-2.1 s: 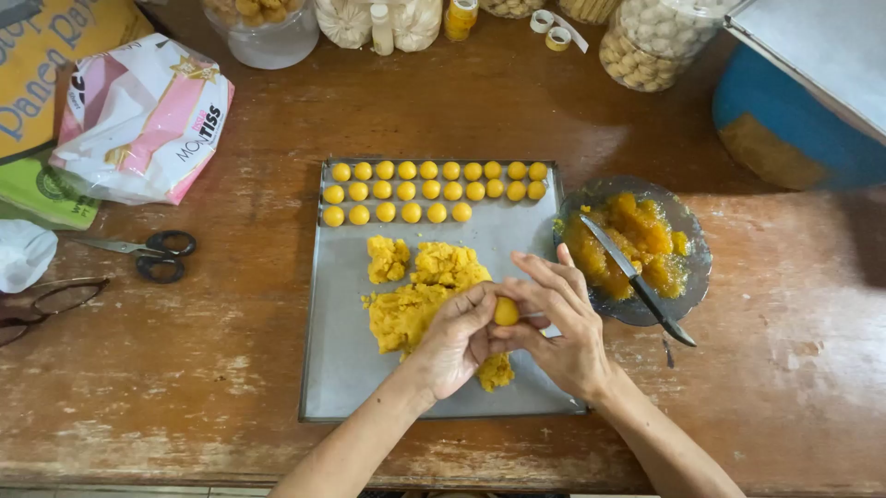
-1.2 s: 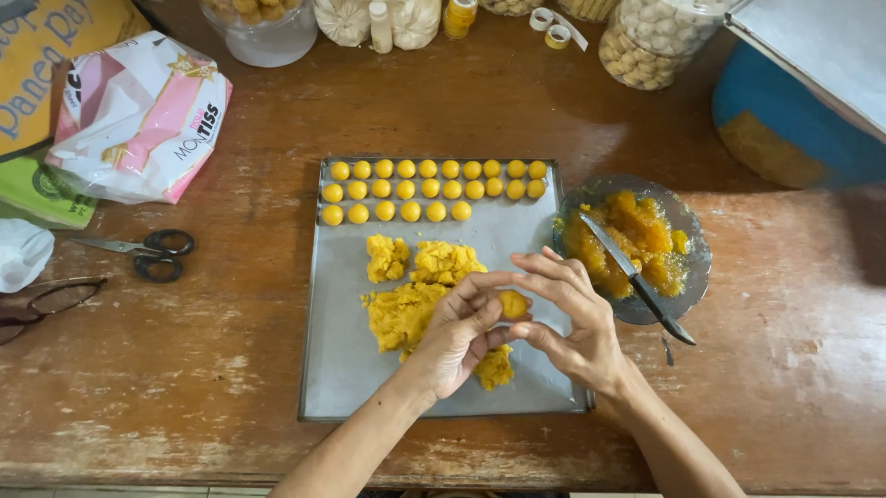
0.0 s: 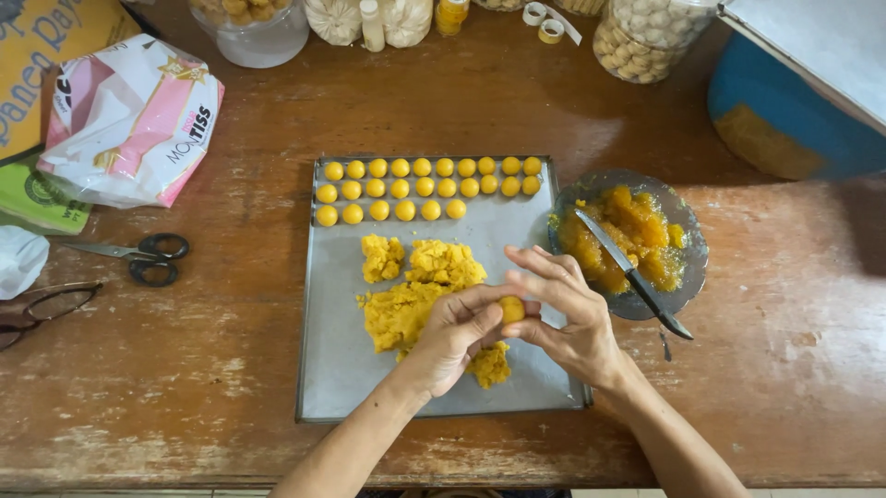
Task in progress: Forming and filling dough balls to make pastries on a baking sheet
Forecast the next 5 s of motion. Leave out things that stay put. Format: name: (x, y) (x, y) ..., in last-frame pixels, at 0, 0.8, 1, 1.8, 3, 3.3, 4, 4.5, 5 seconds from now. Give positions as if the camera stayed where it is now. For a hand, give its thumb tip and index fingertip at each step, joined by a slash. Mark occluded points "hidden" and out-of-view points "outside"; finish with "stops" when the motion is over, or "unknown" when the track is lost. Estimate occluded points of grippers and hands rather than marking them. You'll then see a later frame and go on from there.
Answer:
yellow dough ball: (511, 310) (507, 306) (505, 306) (465, 319) (475, 323) (491, 308) (488, 211) (480, 208) (478, 207)
left hand: (506, 306)/(524, 288) (498, 300)/(523, 298) (491, 292)/(528, 286) (405, 258)/(479, 233) (425, 263)/(491, 244) (485, 289)/(511, 282) (508, 337)/(539, 315) (503, 333)/(538, 312) (471, 302)/(509, 281)
right hand: (501, 331)/(506, 275) (495, 324)/(496, 284) (496, 321)/(495, 282) (473, 361)/(467, 306) (474, 337)/(469, 298) (478, 325)/(486, 280) (484, 224)/(482, 201) (482, 221)/(476, 195) (483, 223)/(477, 192)

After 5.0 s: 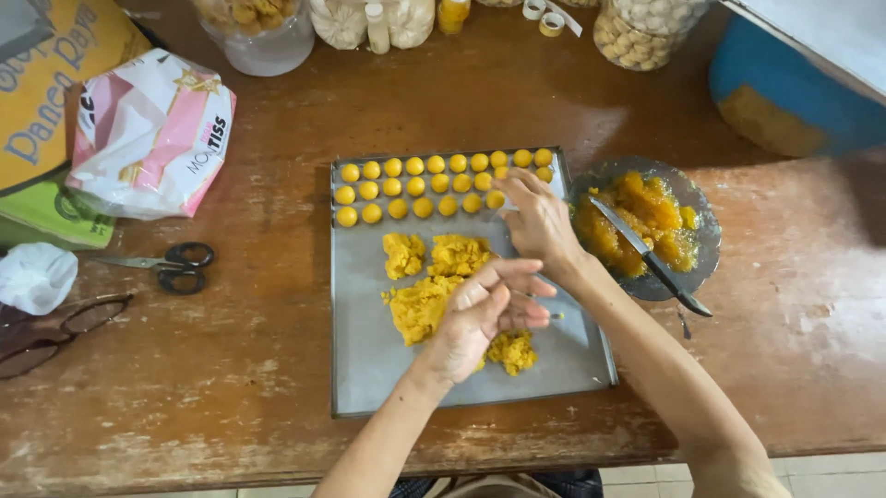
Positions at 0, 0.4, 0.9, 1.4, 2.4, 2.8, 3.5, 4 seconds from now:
yellow dough ball: hidden hidden hidden hidden (519, 289) (517, 280) (537, 279) (536, 278)
left hand: (506, 288)/(538, 266) (465, 260)/(492, 239) (481, 264)/(500, 244) (486, 265)/(501, 244) (533, 290)/(542, 264) (524, 280)/(534, 250) (533, 291)/(533, 244) (531, 287)/(537, 250)
right hand: (502, 214)/(494, 184) (511, 364)/(500, 331) (510, 318)/(504, 309) (515, 317)/(514, 316) (526, 299)/(527, 265) (531, 292)/(533, 264) (538, 281)/(539, 266) (547, 274)/(541, 266)

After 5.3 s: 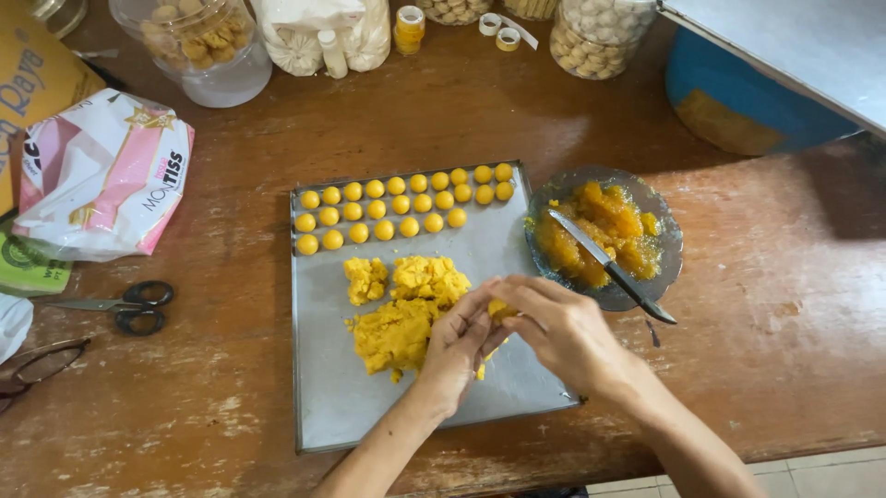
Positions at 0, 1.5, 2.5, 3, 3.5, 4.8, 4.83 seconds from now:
black-handled knife: (611, 266) (613, 293) (612, 305) (603, 315) (577, 321) (596, 255) (596, 255)
left hand: (492, 316)/(499, 282) (493, 320)/(510, 301) (495, 326)/(512, 299) (492, 318)/(507, 292) (491, 318)/(499, 289) (479, 312)/(485, 285) (480, 312)/(486, 287)
right hand: (508, 317)/(492, 286) (643, 322)/(625, 293) (644, 327)/(618, 298) (644, 334)/(617, 309) (618, 338)/(584, 323) (488, 314)/(488, 292) (489, 313)/(489, 293)

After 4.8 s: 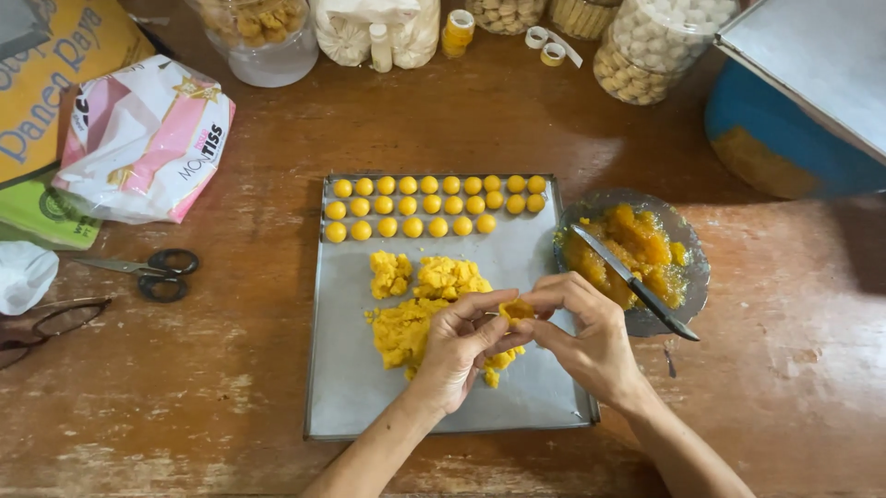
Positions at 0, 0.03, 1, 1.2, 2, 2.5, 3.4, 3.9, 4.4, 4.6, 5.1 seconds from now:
yellow dough ball: (516, 311) (517, 311) (517, 320) (519, 324) (520, 326) (522, 324) (520, 329) (518, 332) (517, 331) (515, 329) (506, 304)
left hand: (507, 321)/(516, 295) (508, 321)/(516, 297) (520, 328)/(528, 299) (522, 330)/(530, 303) (520, 333)/(530, 303) (521, 330)/(533, 301) (520, 334)/(525, 298) (521, 335)/(534, 310) (520, 339)/(527, 296) (520, 340)/(523, 293) (510, 323)/(516, 276)
right hand: (518, 324)/(521, 303) (518, 324)/(522, 304) (524, 326)/(520, 313) (530, 327)/(519, 312) (527, 328)/(528, 318) (524, 332)/(524, 313) (517, 349)/(522, 296) (524, 346)/(519, 317) (531, 338)/(525, 320) (532, 351)/(528, 280) (520, 343)/(530, 334)

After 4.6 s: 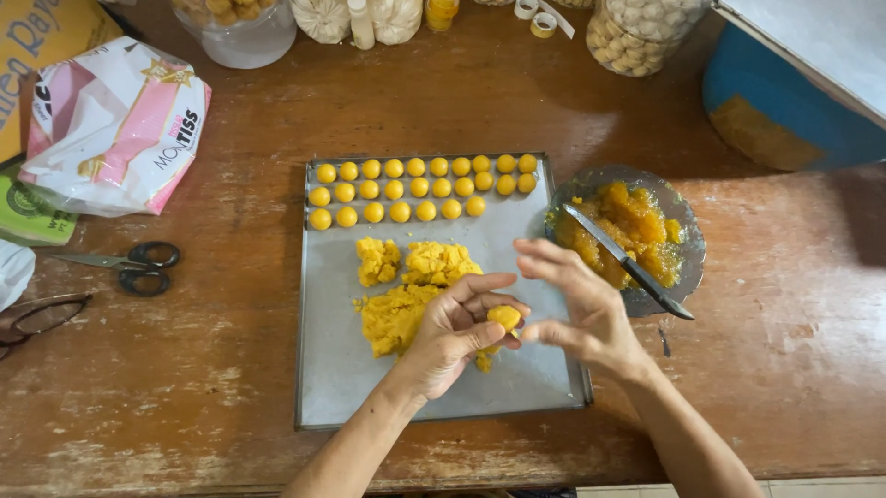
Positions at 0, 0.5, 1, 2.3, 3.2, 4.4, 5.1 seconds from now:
yellow dough ball: (504, 317) (494, 291) (490, 293) (512, 312) (509, 316) (501, 311) (503, 304)
left hand: (509, 328)/(512, 279) (498, 311)/(504, 262) (498, 308)/(501, 273) (513, 317)/(517, 290) (511, 321)/(521, 294) (492, 297)/(520, 294) (502, 304)/(519, 284)
right hand: (520, 339)/(515, 266) (511, 328)/(522, 319) (510, 321)/(504, 317) (519, 317)/(521, 299) (514, 331)/(506, 302) (497, 326)/(490, 280) (495, 334)/(493, 277)

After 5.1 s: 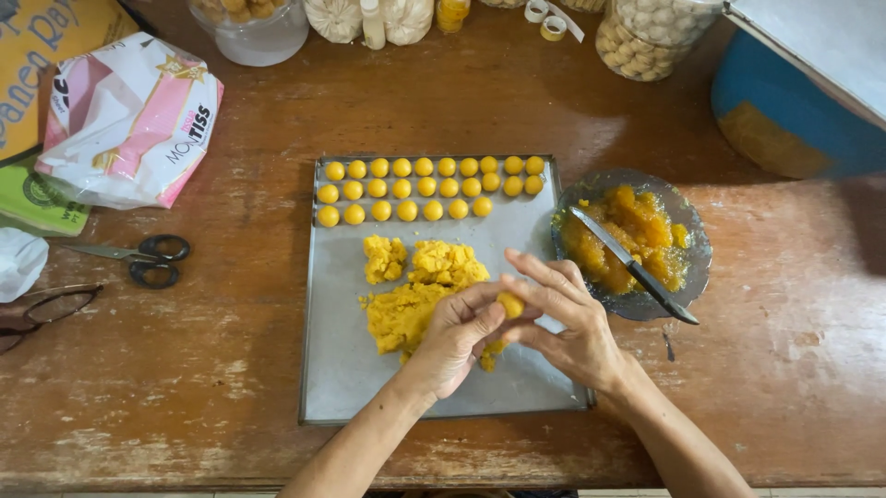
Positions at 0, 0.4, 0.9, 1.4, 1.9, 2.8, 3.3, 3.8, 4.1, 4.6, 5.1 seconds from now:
yellow dough ball: (509, 304) (513, 307) (514, 313) hidden hidden hidden (475, 319) (501, 307) (503, 309) stops
left hand: (509, 304)/(526, 285) (506, 303)/(527, 290) (501, 312)/(515, 300) (437, 256)/(498, 245) (395, 237)/(465, 204) (399, 244)/(466, 218) (432, 262)/(500, 240) (487, 300)/(503, 274) (497, 310)/(507, 291) (491, 310)/(507, 296) (494, 310)/(512, 299)
right hand: (501, 334)/(501, 276) (504, 330)/(502, 286) (505, 328)/(500, 284) (478, 357)/(472, 291) (458, 431)/(424, 337) (463, 427)/(434, 352) (478, 328)/(466, 295) (489, 344)/(500, 268) (501, 323)/(501, 308) (504, 327)/(499, 294) (503, 334)/(499, 293)

